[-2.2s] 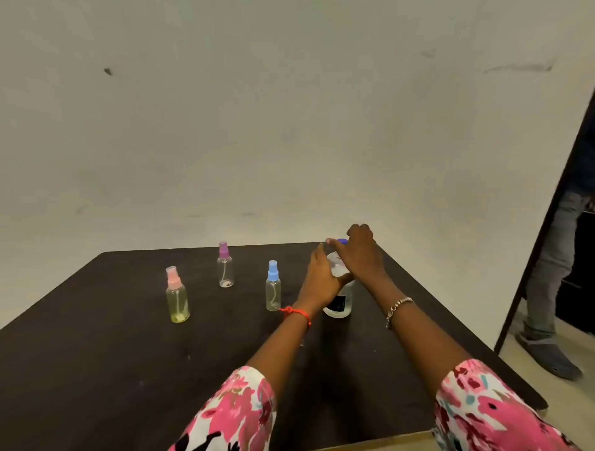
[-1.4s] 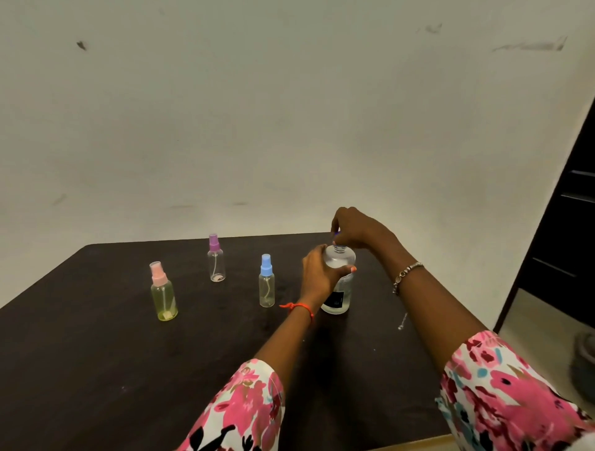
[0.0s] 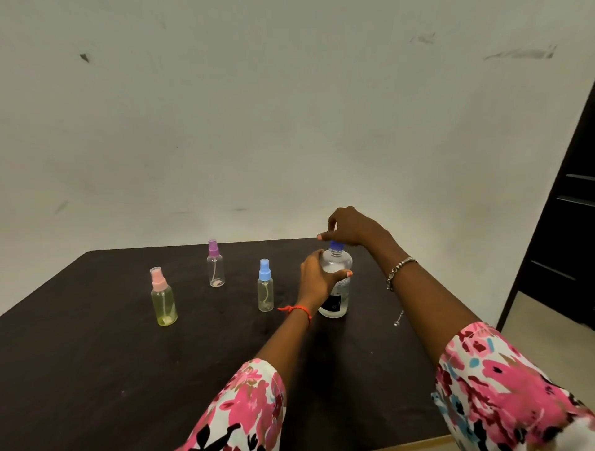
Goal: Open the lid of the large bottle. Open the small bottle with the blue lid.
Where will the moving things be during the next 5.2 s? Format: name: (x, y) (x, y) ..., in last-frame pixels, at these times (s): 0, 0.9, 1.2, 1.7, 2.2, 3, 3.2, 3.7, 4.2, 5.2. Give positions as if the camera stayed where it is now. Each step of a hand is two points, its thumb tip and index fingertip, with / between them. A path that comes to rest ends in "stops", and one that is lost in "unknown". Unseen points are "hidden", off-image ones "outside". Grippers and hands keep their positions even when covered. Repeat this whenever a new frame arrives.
dark blue bottle cap: (337, 245) (356, 325) (355, 338) hidden hidden (355, 340) stops
small yellowish clear bottle (blue-lid bottle): (266, 295) (266, 295) (266, 295) (266, 293) (267, 296) (263, 299) (261, 296) (258, 299) (238, 290) (247, 288)
light blue spray lid with tube: (265, 270) (265, 270) (265, 270) (263, 270) (260, 267) (264, 279) (265, 271) (281, 256) (286, 319) (286, 326)
left hand: (351, 271)/(331, 254) (336, 306)/(301, 272) (314, 328)/(295, 306) (271, 301)/(260, 296) (267, 289)/(266, 283) (267, 297)/(262, 290) (268, 296)/(261, 284) (261, 302)/(255, 296) (243, 289)/(236, 288) (254, 287)/(247, 284)
right hand: (321, 239)/(333, 235) (355, 335)/(363, 330) (348, 351)/(358, 321) (268, 277)/(283, 269) (254, 279)/(266, 272) (251, 278)/(263, 275) (266, 281)/(263, 280) (289, 264)/(273, 266) (279, 329)/(288, 315) (305, 273)/(325, 277)

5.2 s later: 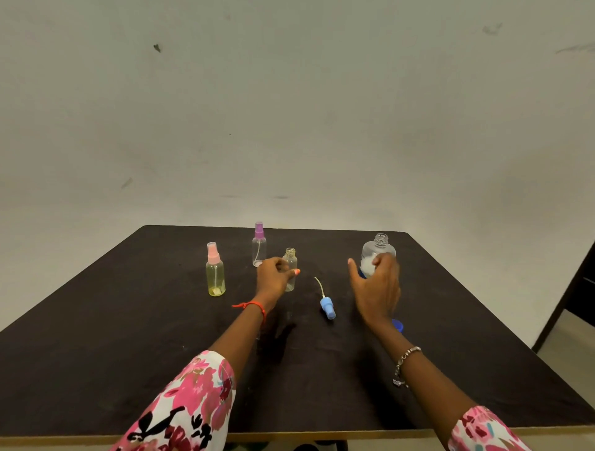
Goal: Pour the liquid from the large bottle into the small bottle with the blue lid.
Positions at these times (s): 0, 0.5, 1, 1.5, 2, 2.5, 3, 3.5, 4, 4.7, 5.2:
large clear bottle with blue label: (376, 260) (368, 268) (345, 225) (331, 212) (327, 209) stops
small yellowish clear bottle (blue-lid bottle): (290, 271) (291, 261) (285, 248) (279, 240) stops
left hand: (297, 270)/(291, 267) (299, 259)/(286, 247) (292, 247)/(278, 233) (286, 239)/(273, 225) stops
right hand: (350, 261)/(369, 266) (349, 263)/(375, 246) (322, 242)/(334, 204) (312, 234)/(312, 189) (314, 231)/(309, 186) (320, 224)/(308, 182) (320, 224)/(306, 183) (319, 224)/(307, 184) (321, 223)/(306, 185) stops

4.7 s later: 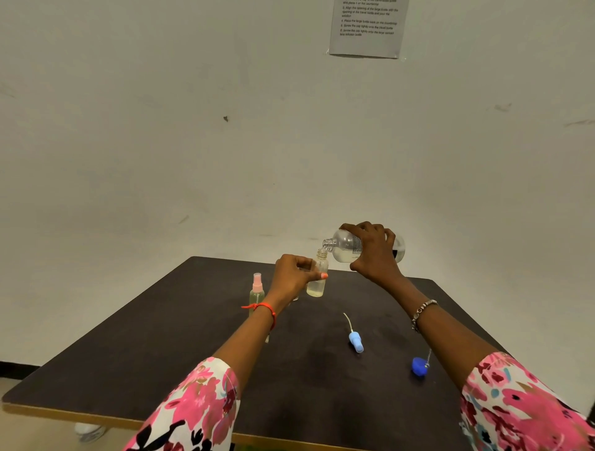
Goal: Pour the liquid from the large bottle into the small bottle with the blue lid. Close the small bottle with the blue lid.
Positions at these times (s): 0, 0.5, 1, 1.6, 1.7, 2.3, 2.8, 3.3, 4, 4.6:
large clear bottle with blue label: (361, 247) (362, 247) (363, 247) (362, 247) (362, 247) (362, 247) (362, 252) (380, 288) (389, 303) (389, 303)
small yellowish clear bottle (blue-lid bottle): (318, 275) (319, 275) (319, 275) (319, 276) (319, 275) (319, 276) (321, 277) (325, 290) (319, 290) (318, 287)
light blue spray lid with tube: (356, 341) (356, 341) (356, 341) (356, 341) (356, 341) (356, 341) (356, 341) (356, 341) (356, 341) (364, 232)
left hand: (325, 273)/(314, 263) (327, 272)/(315, 261) (326, 273)/(314, 262) (326, 273)/(314, 262) (326, 273)/(314, 262) (326, 273)/(316, 262) (328, 276)/(318, 265) (332, 289)/(323, 280) (325, 290)/(316, 279) (324, 287)/(314, 275)
right hand: (356, 262)/(341, 229) (358, 262)/(343, 229) (356, 262)/(343, 228) (357, 262)/(343, 228) (357, 262)/(343, 228) (357, 261)/(343, 228) (350, 269)/(346, 232) (370, 294)/(384, 273) (371, 314)/(353, 305) (358, 231)/(357, 234)

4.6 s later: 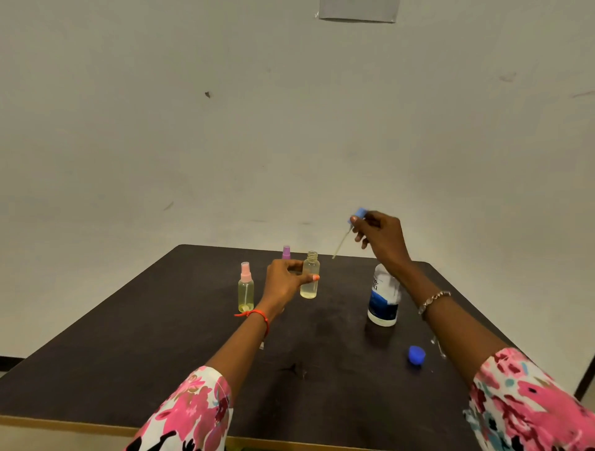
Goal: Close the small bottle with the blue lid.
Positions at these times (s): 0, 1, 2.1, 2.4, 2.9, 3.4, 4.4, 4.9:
small yellowish clear bottle (blue-lid bottle): (310, 276) (316, 270) (314, 272) (315, 272) (315, 272) (312, 272) (331, 291) (334, 297)
light blue spray lid with tube: (358, 217) (321, 239) (317, 240) (319, 241) (319, 239) (316, 241) (334, 267) (334, 273)
left hand: (316, 276)/(305, 264) (321, 267)/(312, 254) (320, 268)/(311, 255) (320, 267)/(313, 254) (320, 265)/(312, 253) (317, 268)/(310, 254) (321, 346)/(305, 311) (319, 353)/(304, 317)
right hand: (352, 215)/(351, 219) (309, 244)/(326, 246) (308, 245)/(316, 246) (309, 247)/(318, 249) (311, 244)/(313, 244) (311, 250)/(313, 248) (327, 276)/(333, 275) (326, 282)/(336, 286)

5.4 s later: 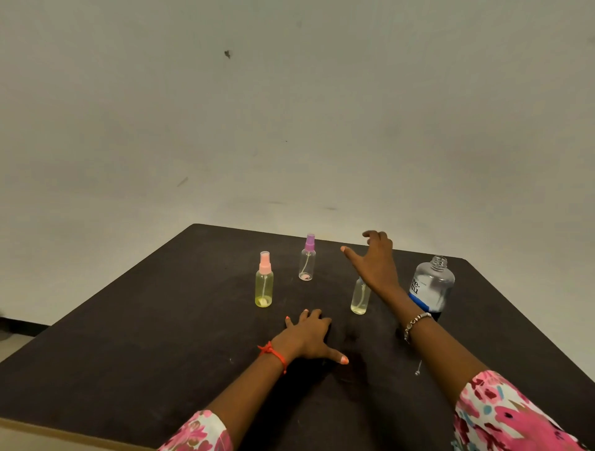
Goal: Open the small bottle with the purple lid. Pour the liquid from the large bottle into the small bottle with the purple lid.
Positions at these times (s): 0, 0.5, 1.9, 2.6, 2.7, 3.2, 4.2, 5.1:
small clear bottle (purple-lid bottle): (307, 266) (305, 265) (338, 279) (331, 285) (327, 285) (301, 279) (307, 286) (314, 278)
purple spray lid with tube: (310, 243) (309, 241) (355, 237) (347, 249) (346, 249) (361, 274) (340, 330) (345, 337)
left hand: (344, 357)/(328, 316) (323, 307)/(314, 286) (351, 273)/(337, 267) (342, 281)/(330, 273) (339, 284)/(328, 275) (309, 280)/(301, 276) (316, 284)/(307, 276) (326, 278)/(309, 262)
right hand: (340, 247)/(357, 234) (304, 252)/(307, 236) (334, 251)/(339, 248) (333, 255)/(335, 255) (344, 259)/(335, 256) (353, 280)/(348, 273) (331, 331)/(332, 314) (405, 282)/(438, 265)

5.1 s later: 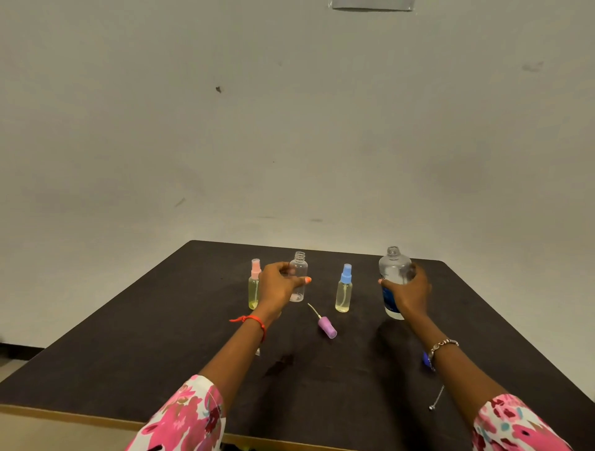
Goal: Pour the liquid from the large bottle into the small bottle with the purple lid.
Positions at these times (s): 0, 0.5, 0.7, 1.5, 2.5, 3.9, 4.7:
large clear bottle with blue label: (395, 283) (370, 240) (362, 238) (352, 232) stops
small clear bottle (purple-lid bottle): (297, 278) (306, 273) stops
left hand: (309, 278)/(294, 265) (315, 274)/(302, 260) (316, 270)/(303, 256) (313, 266)/(302, 253) (311, 266)/(297, 250) (314, 270)/(300, 254) (313, 271)/(301, 255)
right hand: (379, 280)/(408, 264) (351, 256)/(361, 223) (347, 255)/(350, 220) (341, 251)/(337, 212) (340, 250)/(336, 212) (345, 252)/(338, 213) (345, 252)/(338, 213)

